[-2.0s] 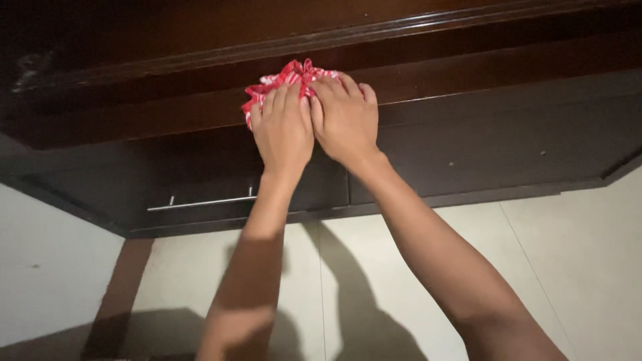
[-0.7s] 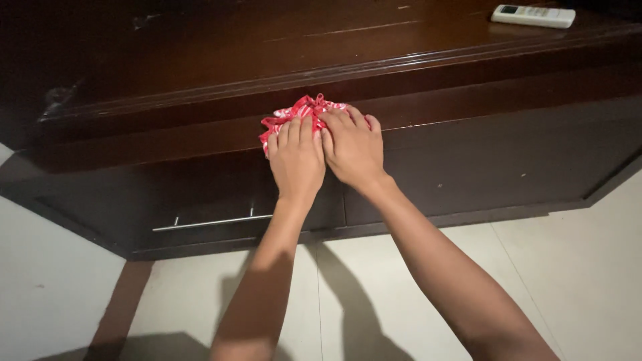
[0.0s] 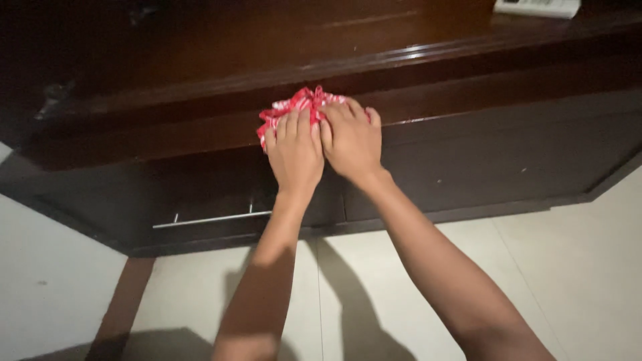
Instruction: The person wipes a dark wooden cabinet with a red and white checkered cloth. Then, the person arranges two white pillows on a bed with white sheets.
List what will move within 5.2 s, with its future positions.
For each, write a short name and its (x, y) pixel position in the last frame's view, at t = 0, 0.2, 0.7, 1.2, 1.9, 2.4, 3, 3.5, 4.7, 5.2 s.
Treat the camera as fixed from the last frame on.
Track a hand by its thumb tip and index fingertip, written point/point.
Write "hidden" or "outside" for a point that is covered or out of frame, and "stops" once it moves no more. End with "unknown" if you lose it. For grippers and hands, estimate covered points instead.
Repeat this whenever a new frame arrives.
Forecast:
red and white checkered cloth: (301, 112) (302, 115) (304, 110) (305, 113) (305, 113) (303, 109) (308, 109) (310, 113) (320, 107) (337, 106)
left hand: (317, 125)/(305, 110) (319, 130)/(307, 112) (317, 119)/(307, 104) (321, 130)/(310, 111) (323, 127)/(313, 111) (320, 121)/(307, 103) (324, 120)/(312, 102) (326, 128)/(314, 110) (334, 119)/(325, 106) (352, 120)/(342, 104)
right hand: (322, 123)/(323, 108) (324, 126)/(323, 110) (324, 116)/(324, 106) (326, 118)/(324, 105) (330, 120)/(330, 112) (325, 118)/(326, 102) (330, 115)/(330, 100) (330, 126)/(330, 105) (339, 117)/(339, 99) (358, 113)/(358, 97)

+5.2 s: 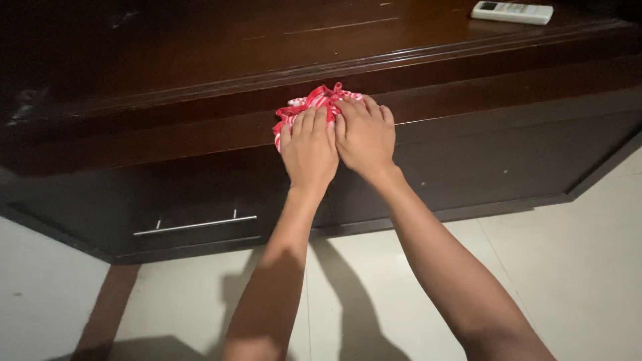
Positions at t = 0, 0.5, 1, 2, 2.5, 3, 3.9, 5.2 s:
red and white checkered cloth: (317, 110) (263, 120) (266, 120) (268, 120) stops
left hand: (332, 124)/(322, 108) (278, 133)/(266, 118) (282, 134)/(270, 119) (283, 133)/(270, 117) (284, 134)/(272, 118) (284, 132)/(272, 116) (287, 136)/(275, 119) (288, 135)/(275, 118)
right hand: (338, 117)/(339, 101) (282, 131)/(284, 112) (286, 133)/(285, 113) (287, 132)/(286, 111) (289, 134)/(290, 115) stops

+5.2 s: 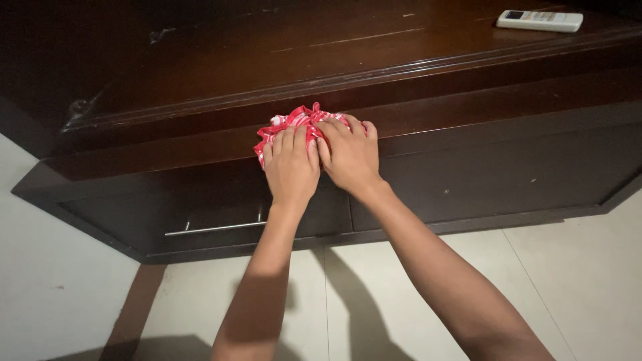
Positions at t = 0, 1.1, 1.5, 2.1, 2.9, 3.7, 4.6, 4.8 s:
red and white checkered cloth: (300, 128) (301, 127) (300, 129) (300, 130) (301, 127) (302, 130) outside outside
left hand: (314, 142)/(302, 126) (315, 141)/(304, 125) (317, 142)/(304, 127) (318, 142)/(305, 128) (316, 142)/(304, 124) (316, 142)/(305, 127) outside outside
right hand: (319, 140)/(320, 123) (321, 140)/(322, 121) (321, 140)/(323, 123) (322, 142)/(324, 127) (320, 140)/(322, 119) (322, 141)/(322, 123) outside outside

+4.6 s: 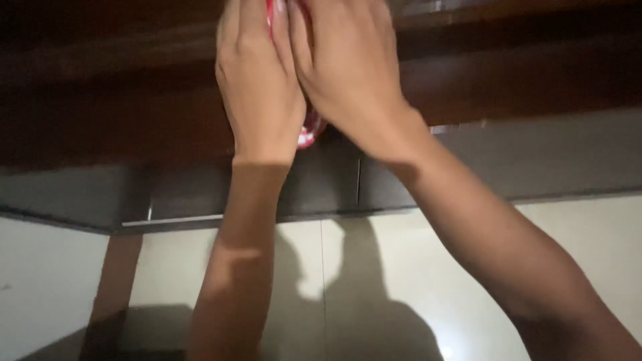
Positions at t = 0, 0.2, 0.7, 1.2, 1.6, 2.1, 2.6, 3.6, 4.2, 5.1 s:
red and white checkered cloth: (299, 65) outside (295, 124) (291, 101) (198, 143) (20, 275) (154, 198) outside outside hidden
left hand: (279, 5)/outside outside (310, 106)/(306, 108) (312, 81)/(302, 84) (225, 134)/(214, 126) (59, 225)/(51, 219) (187, 163)/(150, 150) outside (261, 21)/(220, 25) unknown
right hand: (289, 7)/outside outside (330, 137)/(324, 102) (332, 104)/(320, 60) (229, 119)/(227, 108) (75, 232)/(54, 199) (196, 148)/(174, 143) outside outside unknown

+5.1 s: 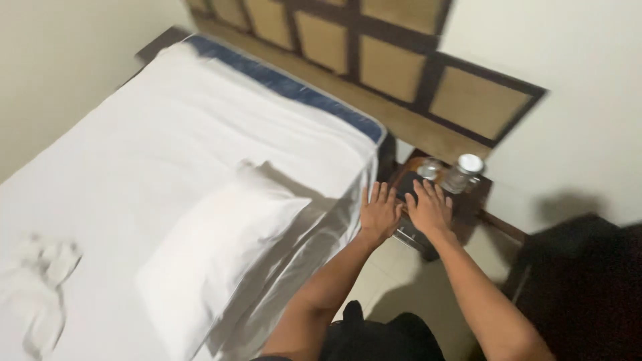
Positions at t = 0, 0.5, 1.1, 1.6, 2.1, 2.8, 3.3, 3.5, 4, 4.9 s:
large white pillow: (219, 256) (219, 256) (219, 256) (219, 256) (219, 256) (219, 256) (219, 256) (219, 256) (219, 256) (228, 244)
left hand: (400, 205)/(392, 187) (307, 218)/(291, 207) (264, 239)/(245, 233) (209, 240)/(195, 233) (200, 242)/(191, 235) (184, 272)/(171, 268) (207, 239)/(197, 231) (200, 253)/(192, 245) (188, 268)/(170, 261) (211, 247)/(205, 241)
right hand: (409, 195)/(418, 180) (317, 212)/(315, 195) (270, 234)/(263, 218) (206, 240)/(199, 225) (200, 242)/(195, 230) (236, 215)/(235, 195) (205, 243)/(199, 229) (225, 230)/(218, 213) (226, 214)/(222, 193) (216, 243)/(208, 235)

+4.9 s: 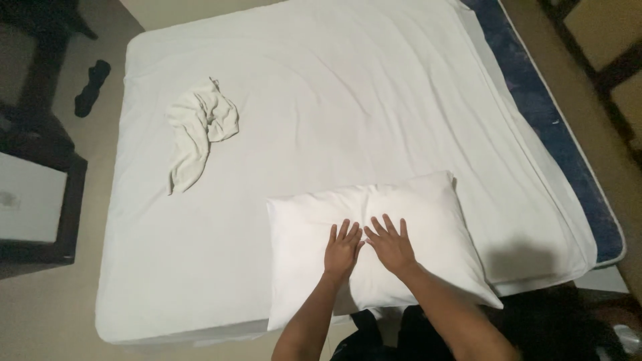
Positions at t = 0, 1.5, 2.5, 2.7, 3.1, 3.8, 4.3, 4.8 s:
large white pillow: (373, 246) (459, 206) (551, 182) (551, 195) stops
left hand: (363, 243)/(360, 229) (493, 176)/(493, 169) outside outside (581, 147)/(579, 126) (417, 203)/(407, 185) (377, 242)/(368, 224) (375, 244)/(366, 228)
right hand: (369, 242)/(366, 226) (493, 181)/(496, 173) outside outside (598, 153)/(611, 135) (419, 188)/(420, 169) (384, 231)/(384, 212) (379, 244)/(381, 224)

